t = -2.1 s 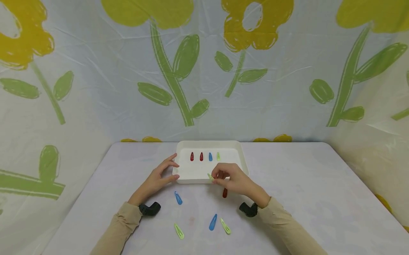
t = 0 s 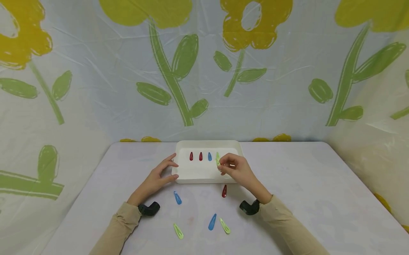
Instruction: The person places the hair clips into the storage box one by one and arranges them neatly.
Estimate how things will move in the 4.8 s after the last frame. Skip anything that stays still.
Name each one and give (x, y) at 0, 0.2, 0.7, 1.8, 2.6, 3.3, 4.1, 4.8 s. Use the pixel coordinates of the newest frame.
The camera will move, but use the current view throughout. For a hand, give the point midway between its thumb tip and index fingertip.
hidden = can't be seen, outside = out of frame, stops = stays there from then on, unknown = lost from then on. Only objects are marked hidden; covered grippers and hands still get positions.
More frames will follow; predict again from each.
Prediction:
light green hair clip: (219, 163) (220, 161) (223, 159) (226, 154) (226, 148) (223, 152) (224, 157) (225, 157)
right hand: (220, 167) (221, 166) (224, 162) (227, 155) (226, 148) (224, 150) (228, 157) (229, 157)

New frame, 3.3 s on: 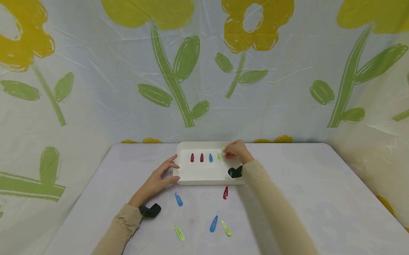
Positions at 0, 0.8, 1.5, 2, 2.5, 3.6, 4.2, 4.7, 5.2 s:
right hand: (225, 151) (229, 159) (230, 158) (230, 158) (227, 156) (216, 162) (215, 183) (213, 210) (213, 228)

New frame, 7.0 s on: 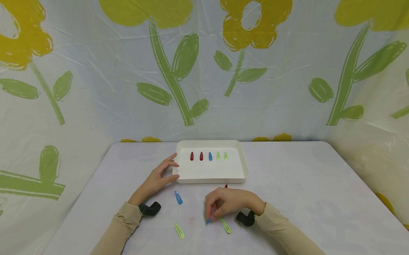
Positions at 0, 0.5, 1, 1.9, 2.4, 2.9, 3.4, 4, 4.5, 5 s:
blue hair clip: (210, 217) (210, 212) (214, 205) (207, 196) (207, 189) (206, 182) (204, 174) (200, 166) (197, 159) (193, 157)
right hand: (211, 222) (211, 216) (215, 210) (204, 201) (204, 193) (202, 186) (201, 177) (197, 168) (195, 164) (191, 160)

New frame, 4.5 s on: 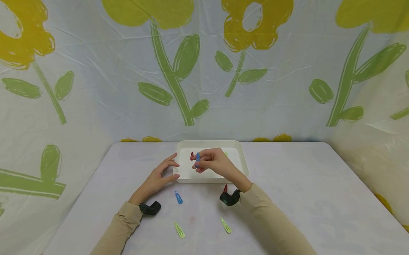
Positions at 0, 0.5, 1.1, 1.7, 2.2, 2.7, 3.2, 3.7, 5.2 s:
blue hair clip: (197, 159) (194, 157) (189, 159) (187, 164) (189, 167) stops
right hand: (196, 164) (192, 160) (187, 158) (186, 162) (188, 166) (192, 168) (192, 170) (193, 169) (194, 160)

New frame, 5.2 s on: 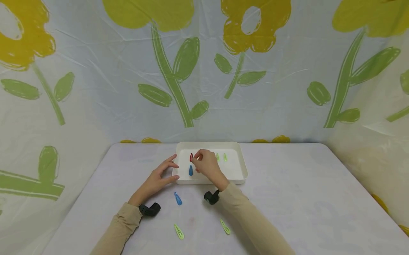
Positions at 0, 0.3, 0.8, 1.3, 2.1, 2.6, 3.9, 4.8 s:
right hand: (193, 160) (188, 162) (176, 181) (174, 198) (176, 203) (175, 203) (179, 205) (184, 207)

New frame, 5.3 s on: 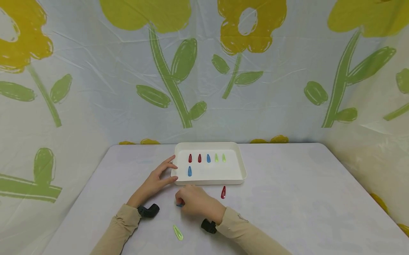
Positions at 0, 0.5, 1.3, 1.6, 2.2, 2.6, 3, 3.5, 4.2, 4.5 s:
blue hair clip: (180, 205) (179, 207) (179, 196) (179, 186) (186, 171) (193, 164) (196, 164) (199, 166) (199, 171) (198, 172)
right hand: (183, 208) (182, 209) (180, 198) (180, 188) (186, 173) (194, 166) (197, 164) (199, 166) (200, 171) (199, 172)

